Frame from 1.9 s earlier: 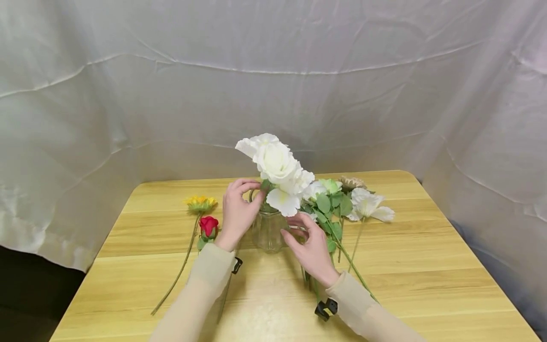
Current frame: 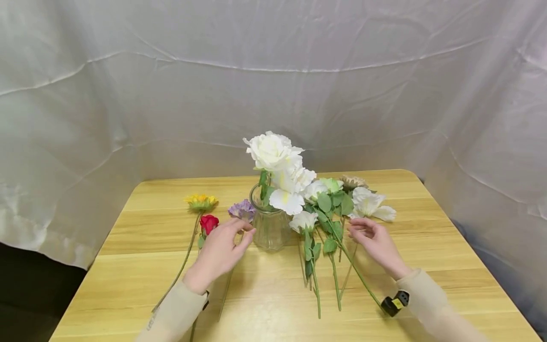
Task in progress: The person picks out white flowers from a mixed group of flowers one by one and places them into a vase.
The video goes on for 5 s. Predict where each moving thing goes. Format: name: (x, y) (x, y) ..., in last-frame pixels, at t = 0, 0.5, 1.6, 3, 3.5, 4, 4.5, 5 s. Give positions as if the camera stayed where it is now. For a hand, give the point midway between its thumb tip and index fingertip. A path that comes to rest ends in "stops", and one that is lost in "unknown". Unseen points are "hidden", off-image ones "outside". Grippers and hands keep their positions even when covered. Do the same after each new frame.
white iris on a bare stem: (365, 217) (365, 217) (365, 217) (375, 211) (381, 191) (374, 176) (369, 161) (358, 159)
left hand: (257, 231) (299, 246) (322, 250) (312, 242) (293, 235) (266, 228) (266, 212) (268, 214)
right hand: (351, 226) (371, 231) (364, 229) (375, 211) (379, 196) (372, 183) (362, 174) (356, 172)

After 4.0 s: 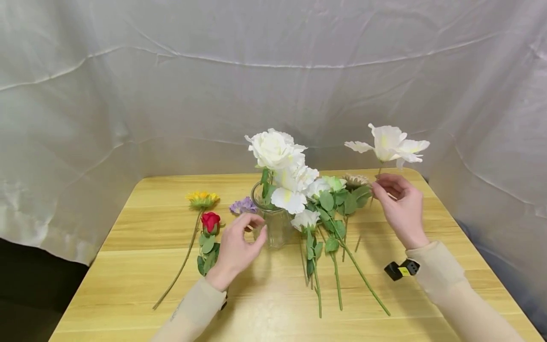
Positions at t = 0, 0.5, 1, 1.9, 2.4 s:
white iris on a bare stem: (379, 176) (375, 162) (366, 160) (364, 149) (354, 139)
left hand: (267, 226) (268, 210) (270, 213) stops
right hand: (376, 182) (366, 173) (360, 172) (358, 155) (348, 144)

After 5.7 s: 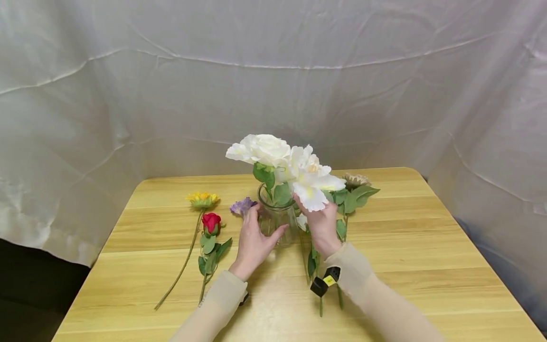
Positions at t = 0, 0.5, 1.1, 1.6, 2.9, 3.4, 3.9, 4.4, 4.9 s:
left hand: (276, 215) (276, 215) (273, 216) (262, 219) (268, 224) stops
right hand: (300, 192) (300, 191) (311, 204) (331, 220) (321, 273) (318, 271) (318, 270) (325, 257) (318, 258)

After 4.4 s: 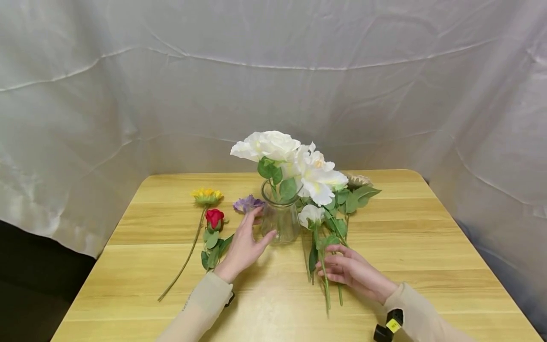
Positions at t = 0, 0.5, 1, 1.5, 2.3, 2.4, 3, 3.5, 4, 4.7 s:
white rose with short leafy stem: (320, 250) (320, 248) (327, 243) (347, 228) (366, 186) (367, 182) (362, 164) (346, 162) (323, 168) (305, 181)
left hand: (270, 219) (270, 218) (272, 213) (276, 211) (282, 213) (282, 213) (282, 212) (283, 213) (277, 212) (277, 213)
right hand: (326, 254) (319, 255) (326, 253) (344, 238) (355, 199) (354, 194) (343, 174) (326, 168) (311, 174) (300, 188)

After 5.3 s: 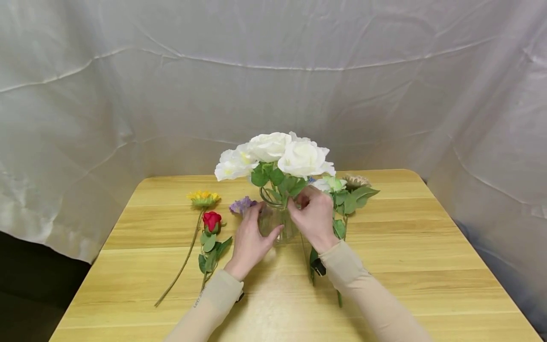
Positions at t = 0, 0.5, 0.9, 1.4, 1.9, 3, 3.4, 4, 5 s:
white rose with short leafy stem: (294, 187) (303, 197) (307, 191) (309, 186) (304, 177) (301, 170) (295, 181) stops
right hand: (294, 201) (299, 193) (296, 190) (302, 184) (299, 183) (297, 172) (292, 181) (298, 187) (321, 206)

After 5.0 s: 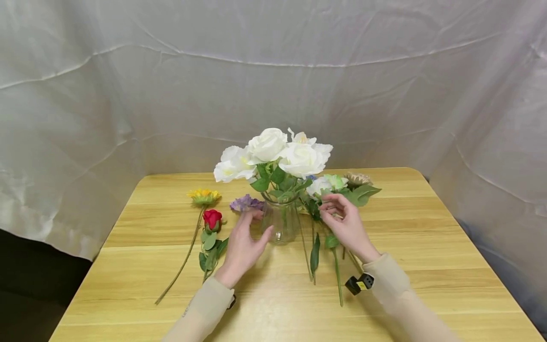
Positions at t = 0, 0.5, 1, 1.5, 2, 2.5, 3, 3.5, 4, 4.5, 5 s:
white rose with long leafy stem: (329, 220) (329, 220) (329, 220) (337, 233) (335, 232) (333, 231) (336, 229) (342, 225) (349, 219) (350, 205) (352, 185)
left hand: (270, 221) (277, 229) (288, 237) (289, 237) (289, 238) (289, 237) (290, 237) (289, 237) (286, 237) (281, 232) (273, 222)
right hand: (323, 205) (337, 216) (344, 233) (341, 236) (341, 239) (337, 241) (335, 240) (340, 234) (343, 227) (346, 212) (345, 192)

